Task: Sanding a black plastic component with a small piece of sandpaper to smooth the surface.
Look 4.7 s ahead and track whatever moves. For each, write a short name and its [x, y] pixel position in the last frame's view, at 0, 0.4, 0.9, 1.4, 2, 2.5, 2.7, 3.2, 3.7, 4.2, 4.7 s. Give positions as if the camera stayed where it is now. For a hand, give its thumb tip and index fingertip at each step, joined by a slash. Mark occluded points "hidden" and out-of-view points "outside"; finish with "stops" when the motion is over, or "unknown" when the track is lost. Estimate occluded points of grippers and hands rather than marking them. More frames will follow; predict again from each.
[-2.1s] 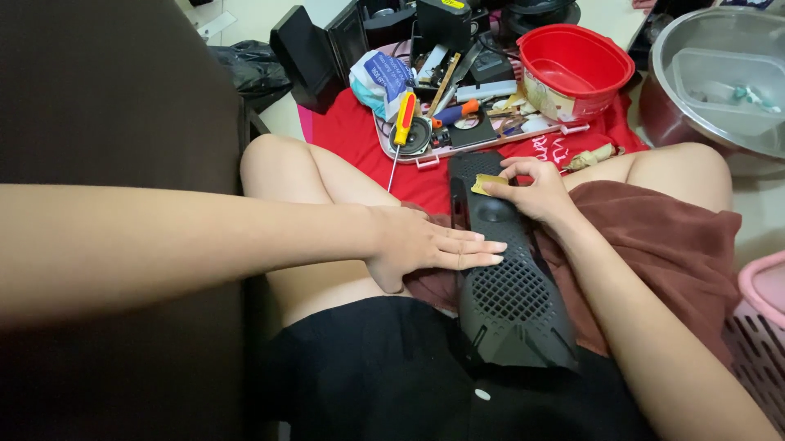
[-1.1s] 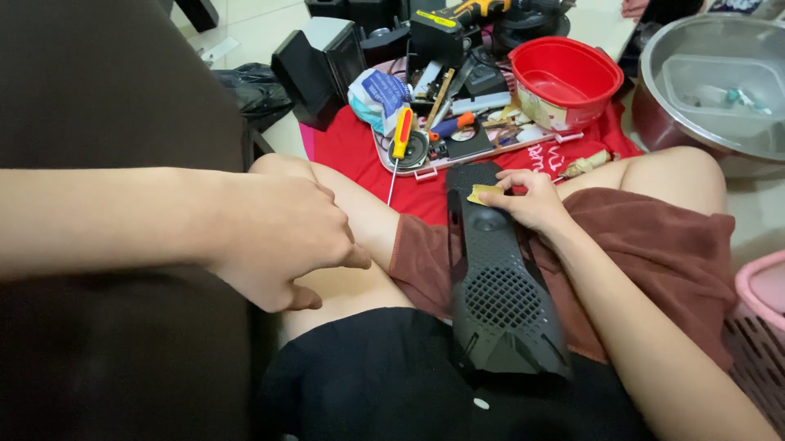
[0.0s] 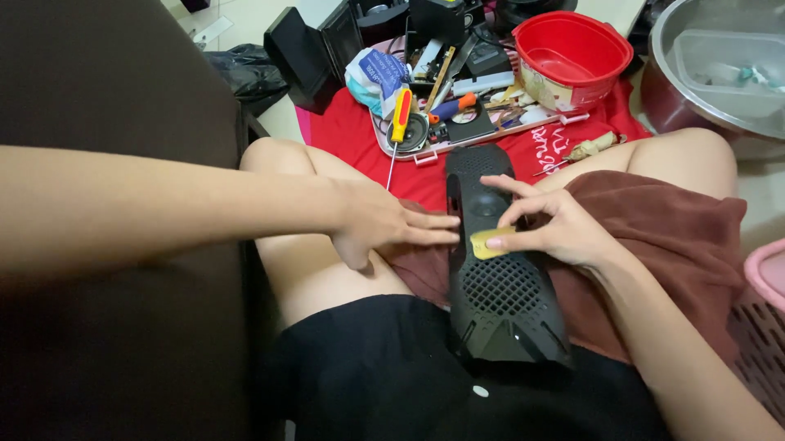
small yellow piece of sandpaper: [492, 243] [500, 249] [500, 240] [499, 238] [494, 215] [493, 220] [495, 214] [498, 213] [470, 185] [458, 167] [458, 167]
left hand: [368, 263]/[458, 232] [369, 271]/[449, 253] [368, 283]/[447, 254] [369, 284]/[449, 255] [376, 279]/[453, 252] [373, 281]/[455, 252] [371, 284]/[452, 253] [372, 282]/[450, 254] [368, 282]/[448, 250] [370, 279]/[454, 253] [370, 278]/[448, 250]
right hand: [492, 251]/[493, 233] [500, 255]/[501, 242] [499, 245]/[499, 232] [497, 245]/[498, 234] [489, 224]/[506, 182] [486, 224]/[489, 191] [488, 217]/[488, 202] [488, 217]/[489, 207] [467, 188]/[474, 174] [457, 170]/[466, 160] [463, 163]/[469, 164]

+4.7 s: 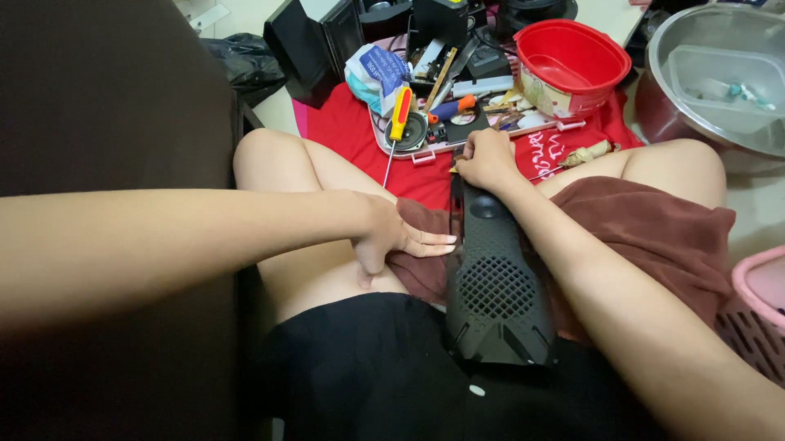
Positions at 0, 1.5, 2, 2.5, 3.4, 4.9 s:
left hand: [367, 276]/[446, 250] [369, 284]/[451, 254] [367, 282]/[454, 255] [371, 276]/[453, 253] [369, 283]/[453, 255] [307, 252]/[319, 216]
right hand: [462, 162]/[468, 164] [467, 162]/[475, 165] [467, 162]/[476, 162] [475, 158]/[489, 145] [463, 147]/[465, 147] [468, 156]/[476, 159]

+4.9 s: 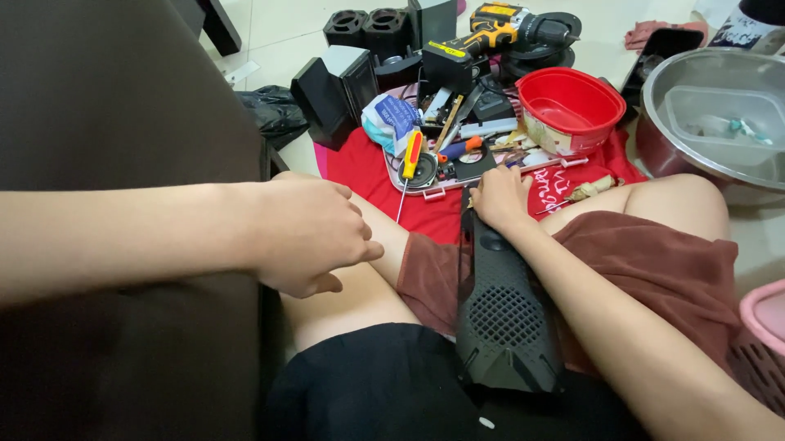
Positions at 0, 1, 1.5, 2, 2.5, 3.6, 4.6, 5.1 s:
small yellow piece of sandpaper: [472, 201] [499, 203] [506, 225] [508, 228] [509, 228] [520, 219] stops
left hand: [329, 283]/[340, 250] [355, 271]/[376, 246] [390, 279]/[475, 270] [399, 280]/[479, 274] stops
right hand: [476, 193]/[484, 195] [492, 196]/[499, 198] [496, 223]/[508, 219] [489, 229]/[504, 218] [493, 229]/[508, 220] [501, 219]/[513, 217] [506, 216]/[519, 218] [502, 218]/[514, 212]

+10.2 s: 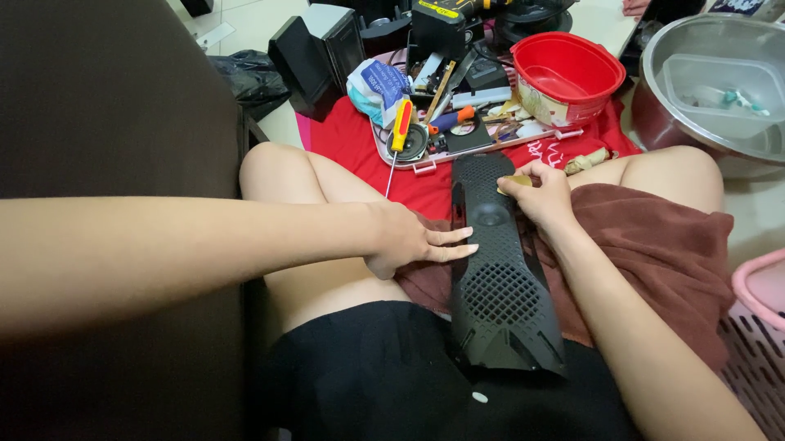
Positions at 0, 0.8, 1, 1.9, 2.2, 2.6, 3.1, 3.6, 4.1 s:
small yellow piece of sandpaper: [514, 184] [504, 159] [504, 165] [500, 174] [500, 174] [500, 175] [493, 174] stops
left hand: [388, 256]/[472, 252] [391, 257]/[474, 251] [389, 257]/[474, 251] [391, 255]/[474, 250] [390, 256]/[472, 249] [390, 254]/[472, 250] [390, 258]/[473, 249] [308, 238]/[324, 210] [312, 215]/[349, 189]
right hand: [502, 182]/[510, 179] [490, 163]/[502, 159] [489, 170]/[502, 164] [483, 178]/[496, 171] [484, 178]/[496, 172] [483, 178]/[494, 171] [478, 179]/[490, 169] [480, 183]/[492, 173] [485, 183]/[493, 177]

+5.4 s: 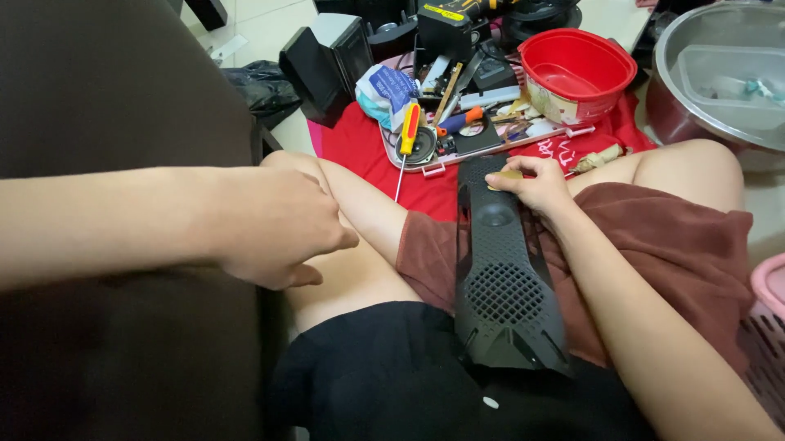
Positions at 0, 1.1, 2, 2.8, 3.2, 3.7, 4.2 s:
small yellow piece of sandpaper: [505, 179] [499, 194] [502, 209] [504, 205] [498, 210] [499, 216] [501, 208]
left hand: [308, 279]/[321, 244] [362, 275]/[410, 250] [398, 287]/[483, 255] stops
right hand: [494, 182]/[502, 178] [482, 201]/[491, 187] [489, 211]/[498, 198] [490, 208]/[498, 193] [486, 216]/[493, 200] [488, 227]/[490, 210] [488, 213]/[495, 198]

